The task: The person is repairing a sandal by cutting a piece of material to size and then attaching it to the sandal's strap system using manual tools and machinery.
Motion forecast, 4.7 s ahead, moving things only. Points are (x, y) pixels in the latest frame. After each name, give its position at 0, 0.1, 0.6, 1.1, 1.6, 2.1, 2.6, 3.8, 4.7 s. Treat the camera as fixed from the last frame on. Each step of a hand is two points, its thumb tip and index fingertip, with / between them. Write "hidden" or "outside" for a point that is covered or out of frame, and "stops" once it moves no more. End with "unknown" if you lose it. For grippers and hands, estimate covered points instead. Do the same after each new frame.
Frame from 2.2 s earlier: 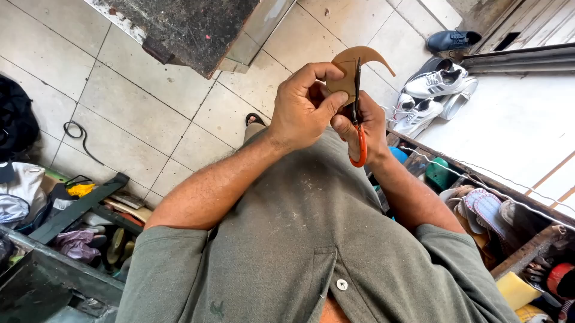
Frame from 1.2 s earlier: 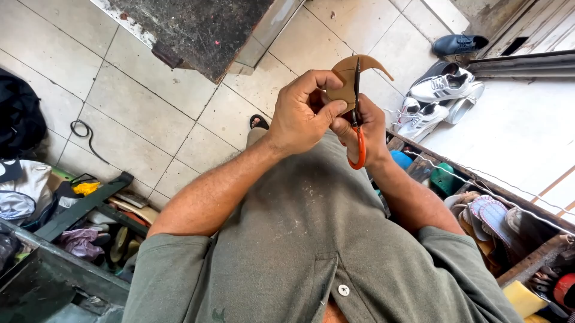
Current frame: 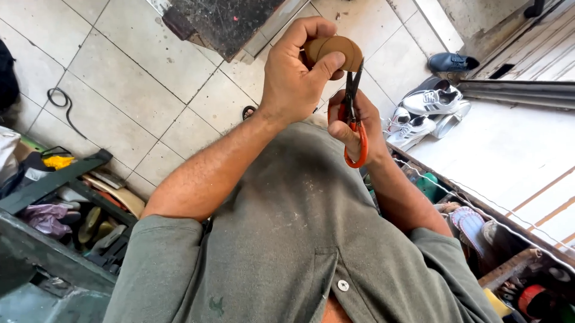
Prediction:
tan piece of sole material: (336, 52) (335, 53) (334, 57) (334, 61) (333, 63) (332, 68) (325, 72) (325, 82) (322, 90)
left hand: (340, 56)/(333, 34) (342, 57)/(331, 38) (340, 61)/(321, 53) (341, 65)/(322, 56) (340, 66)/(323, 57) (338, 74)/(321, 64) (330, 78)/(314, 66) (331, 90)/(317, 76) (324, 100)/(319, 86)
right hand: (330, 127)/(333, 111) (328, 124)/(332, 109) (326, 117)/(325, 92) (336, 118)/(335, 111) (329, 123)/(337, 122) (334, 122)/(335, 115) (329, 127)/(332, 116) (331, 129)/(334, 120) (328, 139)/(335, 129)

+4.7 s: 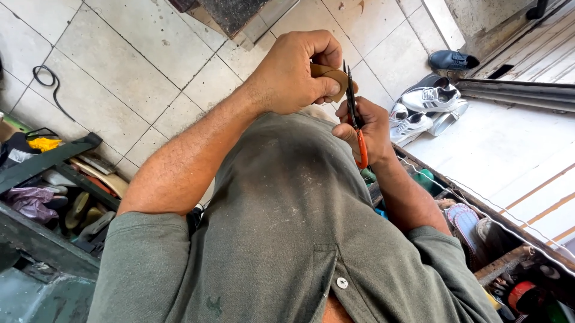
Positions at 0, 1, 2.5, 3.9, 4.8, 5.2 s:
tan piece of sole material: (332, 78) (331, 81) (348, 46) (346, 62) (340, 71) (339, 72)
orange-handled scissors: (356, 120) (360, 122) (357, 100) (361, 108) (361, 112) (361, 114)
left hand: (333, 89)/(329, 73) (326, 91)/(327, 53) (345, 59)/(334, 36) (343, 75)/(338, 58) (335, 84)/(342, 66) (335, 83)/(339, 65)
right hand: (334, 130)/(340, 120) (338, 134)/(346, 121) (336, 107)/(333, 83) (342, 113)/(344, 105) (343, 120)/(344, 108) (339, 125)/(345, 115)

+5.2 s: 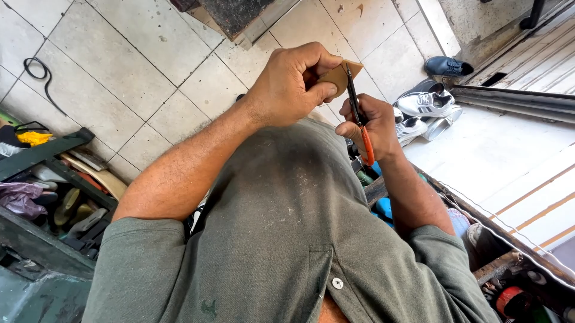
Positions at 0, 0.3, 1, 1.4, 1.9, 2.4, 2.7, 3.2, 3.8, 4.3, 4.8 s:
tan piece of sole material: (339, 77) (343, 68) (342, 78) (338, 79) (339, 85) (340, 86) (341, 89) (333, 81) (336, 35) (324, 31) (253, 31)
orange-handled scissors: (359, 118) (359, 113) (359, 118) (358, 120) (357, 121) (355, 118) (360, 115) (374, 87) (367, 79) (364, 69) outside
left hand: (335, 88)/(339, 70) (343, 75)/(341, 74) (338, 81)/(316, 93) (334, 81)/(309, 93) (336, 85)/(314, 95) (337, 87)/(316, 97) (341, 87)/(317, 94) (327, 90)/(319, 88) (334, 39)/(331, 48) (326, 33)/(319, 47) (257, 37)/(267, 27)
right hand: (338, 129)/(343, 118) (336, 121)/(343, 113) (338, 129)/(343, 117) (333, 133)/(344, 122) (334, 131)/(341, 121) (334, 129)/(340, 115) (332, 125)/(346, 121) (348, 96)/(351, 77) (355, 94)/(346, 84) (352, 91)/(349, 79) outside

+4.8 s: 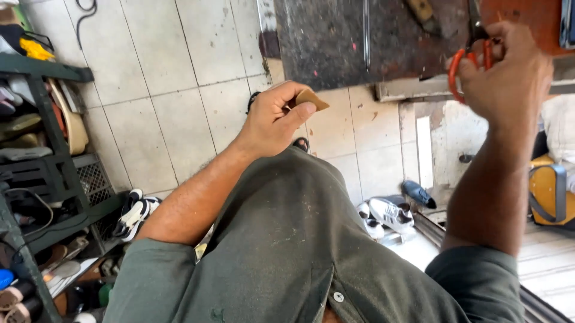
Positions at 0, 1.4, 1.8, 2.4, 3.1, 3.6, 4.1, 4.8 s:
tan piece of sole material: (310, 100) (208, 18) outside outside hidden hidden hidden hidden
orange-handled scissors: (476, 49) (470, 39) stops
left hand: (311, 105)/(320, 102) (206, 33)/(213, 9) outside outside outside outside outside outside
right hand: (467, 65)/(488, 35) (196, 4)/outside outside outside outside outside outside outside

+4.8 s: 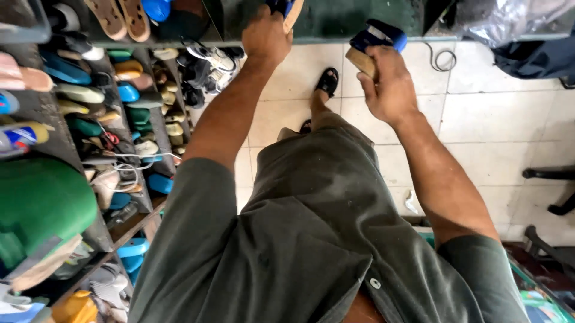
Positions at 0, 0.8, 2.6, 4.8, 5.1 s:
blue satin sandal: (376, 45) outside hidden hidden hidden
blue satin sandal: (286, 11) outside hidden hidden hidden
left hand: (291, 35)/(277, 28) (291, 18)/(284, 6) (317, 129)/(315, 122) outside outside
right hand: (361, 76)/(367, 54) (326, 45)/(325, 22) unknown

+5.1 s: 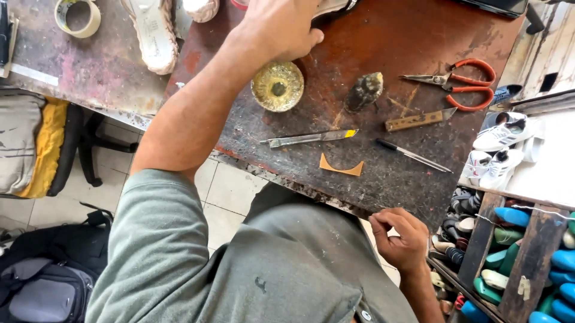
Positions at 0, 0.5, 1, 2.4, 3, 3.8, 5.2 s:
bunch of black strappy sandals: (332, 7) (332, 7) (300, 13) outside outside (159, 239) (168, 242)
pink strappy sandal: (239, 4) (239, 4) (239, 4) outside (203, 16) stops
left hand: (320, 38)/(317, 11) (305, 291)/(397, 249) (248, 231)/(257, 183) (209, 1)/(194, 14) (243, 46)/(234, 28) (238, 170)/(269, 154) (147, 246)/(169, 232)
right hand: (370, 217)/(375, 220) (428, 154)/(435, 154) (323, 8)/outside (362, 12)/outside outside (270, 256)/(270, 240) unknown

